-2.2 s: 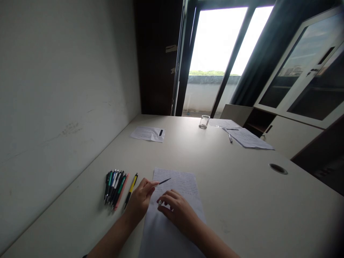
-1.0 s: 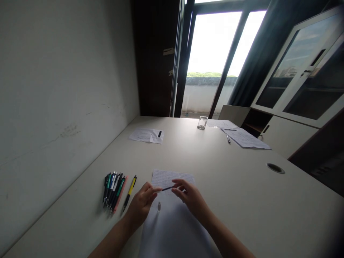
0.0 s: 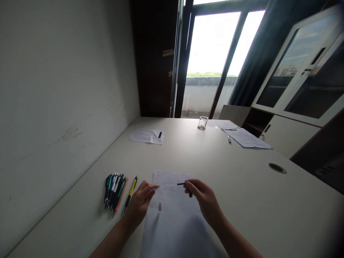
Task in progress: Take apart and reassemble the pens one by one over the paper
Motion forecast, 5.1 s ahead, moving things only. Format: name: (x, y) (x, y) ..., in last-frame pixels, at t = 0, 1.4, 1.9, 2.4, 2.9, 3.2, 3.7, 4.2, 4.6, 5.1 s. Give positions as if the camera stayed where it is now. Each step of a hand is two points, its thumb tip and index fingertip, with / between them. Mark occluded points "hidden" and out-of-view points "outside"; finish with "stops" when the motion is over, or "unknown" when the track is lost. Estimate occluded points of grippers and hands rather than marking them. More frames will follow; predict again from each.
white pen barrel: (155, 188) (151, 186) (152, 190) (153, 191) (153, 189) (150, 188) (149, 187) (151, 187) (157, 189) (168, 205)
pen ink refill: (178, 184) (169, 217) (170, 220) stops
left hand: (153, 192)/(160, 188) (153, 190)/(157, 183) (156, 192)/(155, 190) (156, 194)/(152, 190) (154, 191)/(155, 186) (152, 190)/(151, 189) (150, 187)/(150, 188) (153, 188)/(151, 186) (154, 191)/(155, 186) (163, 206)/(166, 200)
right hand: (188, 183)/(185, 185) (171, 230)/(177, 239) (181, 215)/(174, 215) (183, 209)/(177, 208) (183, 209)/(177, 208) (182, 208)/(176, 207) (182, 210)/(175, 208) (183, 208)/(176, 207) (185, 206)/(179, 204) (176, 211)/(174, 205)

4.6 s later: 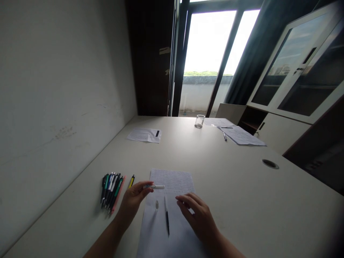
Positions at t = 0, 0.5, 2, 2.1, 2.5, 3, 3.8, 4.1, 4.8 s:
white pen barrel: (154, 187) (165, 202) (176, 209) (177, 210) (178, 213) (178, 213) (178, 213) (178, 213) (180, 204)
left hand: (151, 189)/(152, 184) (160, 203)/(163, 197) (150, 195)/(157, 190) stops
right hand: (181, 203)/(176, 201) (173, 208)/(171, 202) (182, 224)/(182, 224) (182, 224)/(183, 226) (189, 219)/(182, 215) (205, 202)/(198, 200) (204, 203)/(198, 201) (194, 211)/(188, 209) (188, 219)/(184, 218)

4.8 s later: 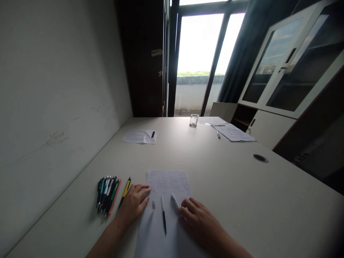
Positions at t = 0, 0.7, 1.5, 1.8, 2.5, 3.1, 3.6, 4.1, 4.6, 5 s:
white pen barrel: (176, 203) (175, 203) (168, 223) (162, 206) (150, 193) (151, 195) (159, 204) (159, 203) (162, 207) (162, 208)
pen ink refill: (163, 216) (163, 216) (163, 216) (163, 216) (167, 219) (172, 228) (182, 201) (184, 199) (174, 208) (174, 210)
left hand: (146, 197)/(152, 191) (145, 194)/(152, 190) (169, 228)/(172, 220) (160, 208)/(162, 206) (150, 196)/(151, 196) (152, 197)/(153, 196) (159, 204)/(160, 202) (160, 205)/(160, 202) (161, 208)/(162, 205) (161, 210)/(162, 207)
right hand: (184, 217)/(180, 216) (188, 206)/(183, 204) (186, 231)/(177, 230) (181, 220)/(176, 216) (171, 234)/(171, 235) (177, 229)/(172, 231) (195, 203)/(193, 200) (196, 201)/(194, 197) (184, 211)/(183, 210) (182, 212)/(184, 221)

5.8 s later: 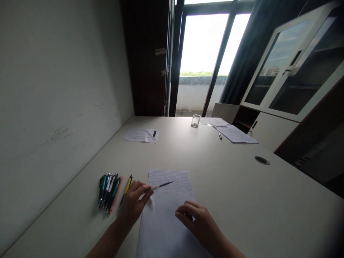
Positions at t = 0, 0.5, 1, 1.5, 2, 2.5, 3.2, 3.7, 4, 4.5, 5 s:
white pen barrel: (150, 190) (142, 184) (141, 185) (151, 190) (154, 193) (161, 201) (162, 202) (161, 201) stops
pen ink refill: (163, 185) (155, 176) (154, 176) (164, 187) (167, 192) (171, 200) hidden hidden hidden hidden hidden
white pen grip section with tip: (152, 201) (152, 201) (146, 197) (181, 190) (185, 190) (179, 198) (180, 200) (178, 198) stops
left hand: (151, 192)/(153, 189) (144, 184)/(145, 183) (144, 184)/(144, 181) (151, 192)/(153, 189) (154, 195)/(156, 192) (158, 202)/(161, 198) (160, 205)/(163, 202) (159, 203)/(161, 200) (159, 203)/(162, 201) (160, 204)/(162, 201) (157, 202)/(160, 199)
right hand: (177, 213)/(178, 218) (154, 202)/(154, 200) (153, 196)/(152, 196) (187, 190)/(187, 191) (188, 194)/(186, 193) (181, 203)/(179, 201) (180, 206)/(179, 203) (182, 203)/(180, 201) (183, 202)/(182, 205) (181, 203)/(182, 206) (182, 205)/(179, 197)

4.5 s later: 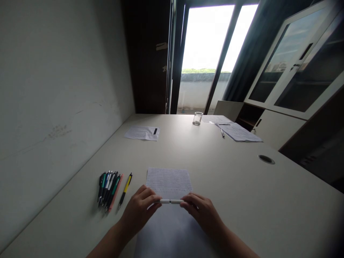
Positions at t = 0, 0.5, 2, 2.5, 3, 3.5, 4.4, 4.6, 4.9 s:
right hand: (181, 203)/(182, 206) (182, 205)/(180, 197) (181, 207)/(179, 194) (182, 203)/(183, 211) (181, 212)/(180, 198) (183, 207)/(184, 210) (180, 208)/(178, 203) (181, 206)/(180, 206) (181, 205)/(180, 205)

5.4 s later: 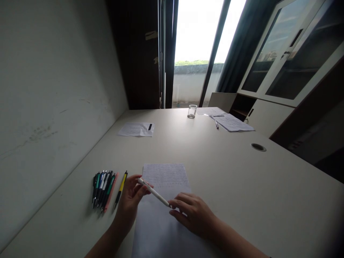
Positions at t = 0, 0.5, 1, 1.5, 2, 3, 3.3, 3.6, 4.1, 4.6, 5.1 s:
white pen barrel: (148, 187) (138, 181) (137, 181) (137, 182) (136, 180) (157, 193) (207, 182) (205, 183) (194, 177) stops
white pen grip section with tip: (164, 201) (152, 196) (149, 197) (150, 199) (149, 196) (167, 206) (189, 188) (186, 183) (181, 182) stops
left hand: (144, 186)/(141, 178) (134, 180)/(129, 174) (134, 179)/(128, 170) (134, 179)/(128, 170) (134, 179)/(127, 170) (156, 196)/(150, 184) (166, 199)/(171, 194) (174, 207)/(184, 201) (172, 206)/(181, 194) stops
right hand: (172, 210)/(169, 206) (191, 181)/(185, 184) (191, 182)/(185, 184) unknown

